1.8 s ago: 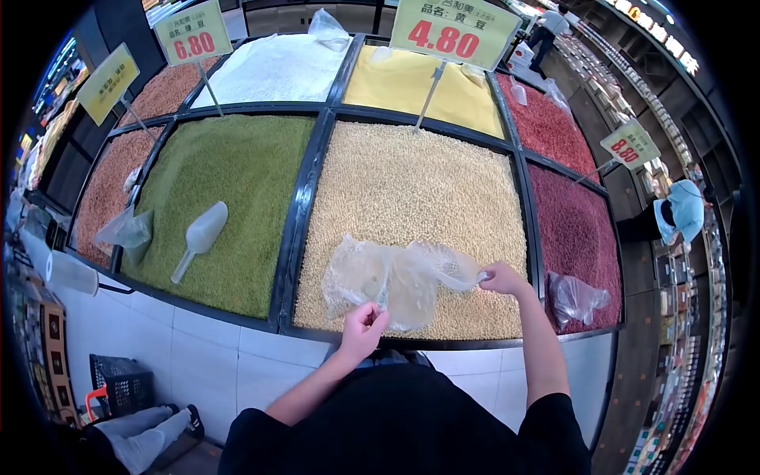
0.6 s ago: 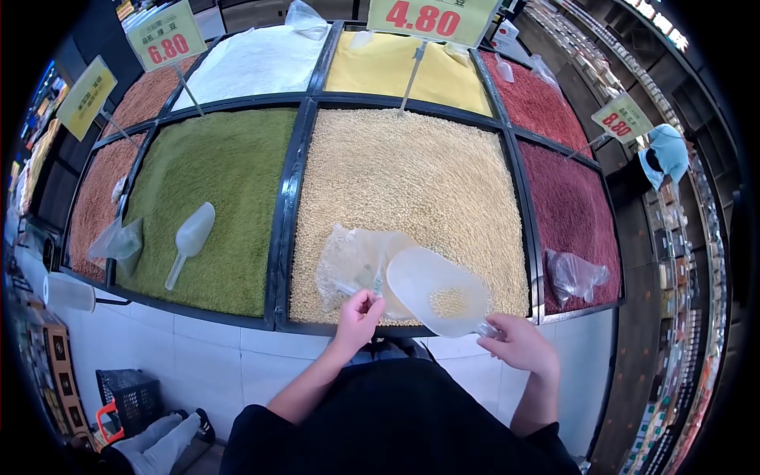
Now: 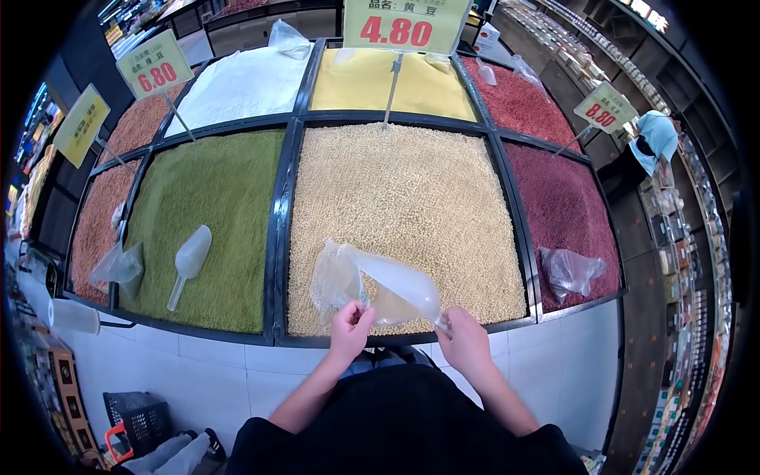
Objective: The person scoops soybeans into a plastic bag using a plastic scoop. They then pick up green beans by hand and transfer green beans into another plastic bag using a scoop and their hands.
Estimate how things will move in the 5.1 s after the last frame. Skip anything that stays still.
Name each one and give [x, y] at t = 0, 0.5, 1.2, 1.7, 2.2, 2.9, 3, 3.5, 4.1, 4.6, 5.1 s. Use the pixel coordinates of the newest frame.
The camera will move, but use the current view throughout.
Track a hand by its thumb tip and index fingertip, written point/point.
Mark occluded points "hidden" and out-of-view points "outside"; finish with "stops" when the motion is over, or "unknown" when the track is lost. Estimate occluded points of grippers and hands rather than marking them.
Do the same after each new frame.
translucent plastic scoop: [401, 285] [483, 290] [463, 277] [457, 258] [458, 255] [416, 300] [403, 297] [417, 293] [494, 279] [488, 269] [489, 246]
clear plastic bag with green print: [347, 284] [365, 284] [365, 284] [366, 284] [365, 284] [345, 281] [346, 282] [351, 280] [364, 283] [366, 284] [371, 265]
left hand: [371, 309]/[367, 317] [374, 306]/[370, 314] [372, 313]/[368, 319] [372, 314]/[370, 319] [372, 309]/[369, 316] [372, 310]/[368, 318] [373, 312]/[369, 319] [369, 315]/[364, 317] [395, 346]/[384, 352] [400, 317]/[407, 328] [386, 307]/[398, 320]
right hand: [441, 330]/[448, 321] [465, 327]/[470, 330] [444, 303]/[447, 308] [439, 284]/[442, 290] [471, 301]/[466, 302] [452, 344]/[455, 347] [434, 342]/[439, 342] [443, 352]/[452, 344] [483, 318]/[487, 323] [480, 301]/[480, 306] [480, 275]/[482, 281]

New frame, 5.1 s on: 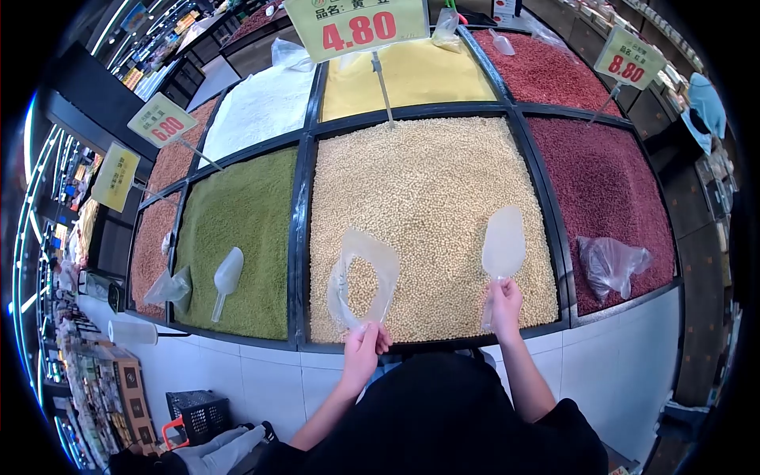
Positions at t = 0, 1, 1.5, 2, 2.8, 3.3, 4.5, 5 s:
translucent plastic scoop: [502, 247] [484, 221] [475, 230] [427, 236] [379, 263] [462, 236] [455, 281] [448, 250]
clear plastic bag with green print: [362, 280] [369, 284] [369, 284] [364, 285] [354, 297] [369, 284] stops
right hand: [492, 280]/[495, 287] [476, 256]/[479, 262] [478, 273]/[480, 278] [439, 309]/[446, 303] [405, 319]/[409, 302] [481, 290]/[483, 280] [496, 293]/[494, 297] [492, 283]/[494, 284]

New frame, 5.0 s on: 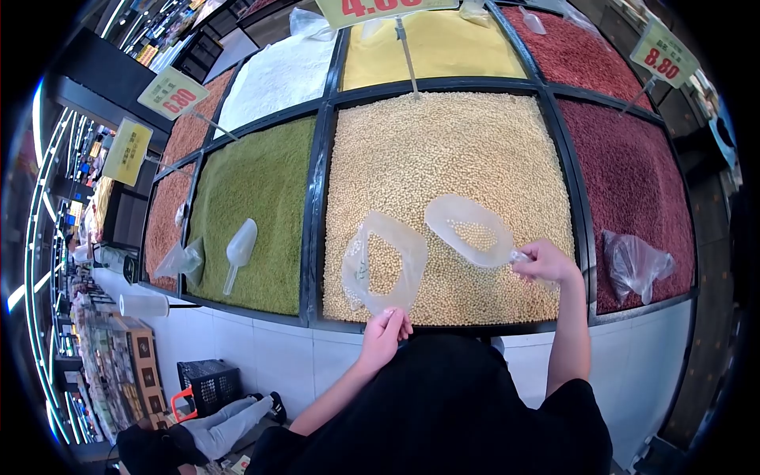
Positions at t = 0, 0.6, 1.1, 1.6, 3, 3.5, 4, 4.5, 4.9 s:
translucent plastic scoop: [471, 233] [434, 209] [384, 240] [429, 229] [483, 219] [441, 212] [376, 240] [500, 221] [526, 243]
clear plastic bag with green print: [384, 262] [381, 265] [369, 282] [379, 265] [382, 262] [374, 263] [357, 280] [381, 259] [384, 259]
right hand: [515, 272]/[516, 273] [460, 280]/[464, 273] [419, 304]/[426, 290] [438, 301]/[449, 293] [467, 265]/[470, 269] [436, 295]/[445, 293] [409, 304]/[420, 293] [481, 281]/[489, 285] [511, 276]/[513, 282]

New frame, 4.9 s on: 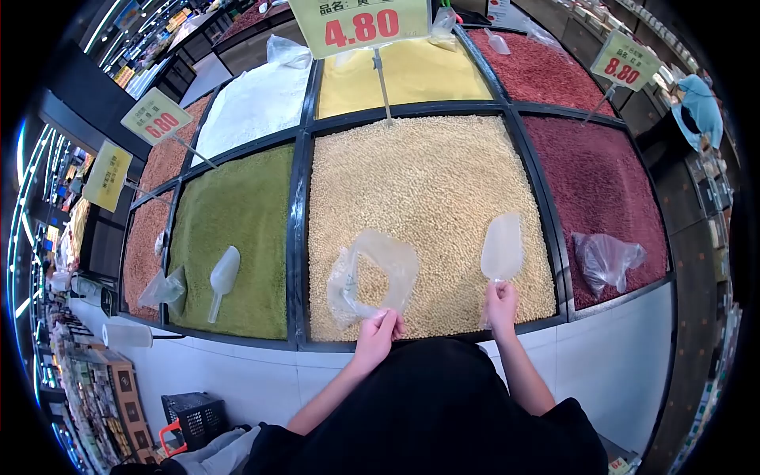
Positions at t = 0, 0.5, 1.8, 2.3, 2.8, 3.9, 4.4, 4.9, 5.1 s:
translucent plastic scoop: [501, 252] [480, 232] [380, 259] [434, 239] [513, 217] [449, 224] [392, 261] [426, 250] [487, 230]
clear plastic bag with green print: [372, 277] [373, 276] [360, 295] [373, 284] [372, 281] [378, 282] [367, 292] [373, 283] [374, 284]
left hand: [392, 312]/[402, 324] [392, 313]/[401, 323] [395, 323]/[406, 334] [398, 326]/[407, 337] [395, 326]/[404, 336] [402, 324]/[410, 334] stops
right hand: [490, 283]/[492, 289] [471, 268]/[475, 273] [412, 318]/[419, 307] [436, 304]/[445, 296] [503, 245]/[505, 250] [456, 279]/[458, 280] [421, 324]/[426, 310] [438, 316]/[445, 304] [480, 284]/[484, 283]

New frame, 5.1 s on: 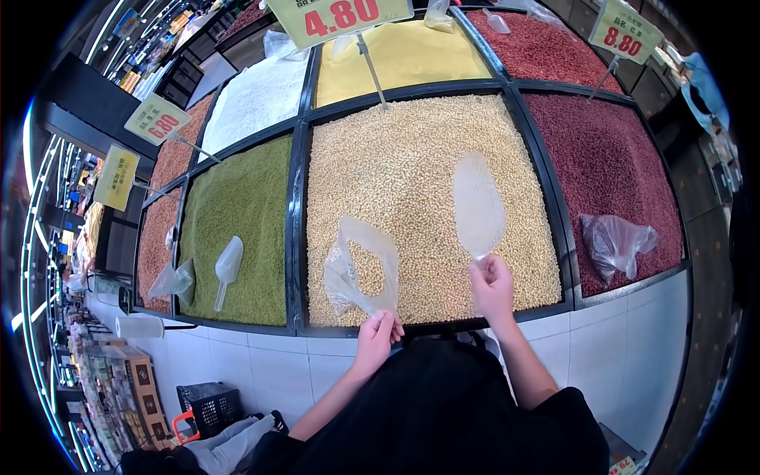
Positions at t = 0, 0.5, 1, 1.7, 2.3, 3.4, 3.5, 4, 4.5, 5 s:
translucent plastic scoop: [479, 210] [522, 211] [478, 200] [443, 200] [362, 252] [455, 299] [447, 308] [444, 278] [444, 249] [448, 241]
clear plastic bag with green print: [361, 267] [359, 268] [358, 267] [353, 274] [349, 280] [361, 265] [362, 265] [359, 265] [355, 267] [354, 270]
right hand: [472, 267]/[477, 267] [513, 242]/[515, 246] [473, 236]/[476, 240] [454, 252]/[455, 253] [406, 303]/[411, 287] [503, 312]/[499, 307] [496, 315]/[493, 312] [484, 282]/[484, 283] [486, 262]/[486, 260] [487, 291]/[499, 277]

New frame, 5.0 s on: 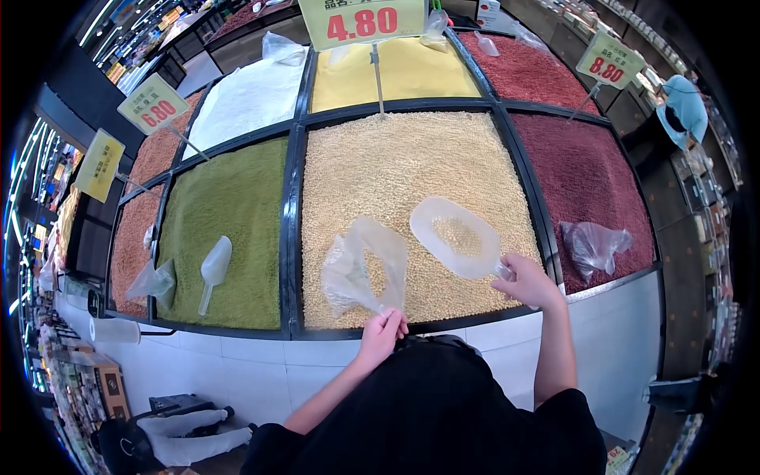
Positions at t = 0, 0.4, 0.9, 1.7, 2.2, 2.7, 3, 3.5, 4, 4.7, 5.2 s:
translucent plastic scoop: [457, 239] [437, 270] [397, 269] [496, 268] [473, 256] [458, 228] [446, 209] [418, 202] [412, 263] [410, 245] [468, 236]
clear plastic bag with green print: [365, 267] [357, 268] [356, 269] [363, 267] [360, 264] [359, 263] [356, 257] [355, 256] [344, 261] [349, 259] [361, 258]
left hand: [398, 313]/[406, 324] [401, 312]/[407, 323] [402, 312]/[408, 323] [395, 307]/[401, 317] [390, 303]/[397, 314] [387, 297]/[392, 309] [380, 286]/[387, 297] [376, 289]/[384, 300] [385, 295]/[390, 303] stops
right hand: [494, 283]/[503, 271] [488, 314]/[491, 298] [440, 300]/[449, 286] [481, 299]/[483, 309] [460, 286]/[460, 295] [447, 256]/[446, 266] [444, 241]/[442, 249] [457, 244]/[444, 249] [463, 291]/[470, 301] [454, 293]/[458, 275] [483, 286]/[483, 276]

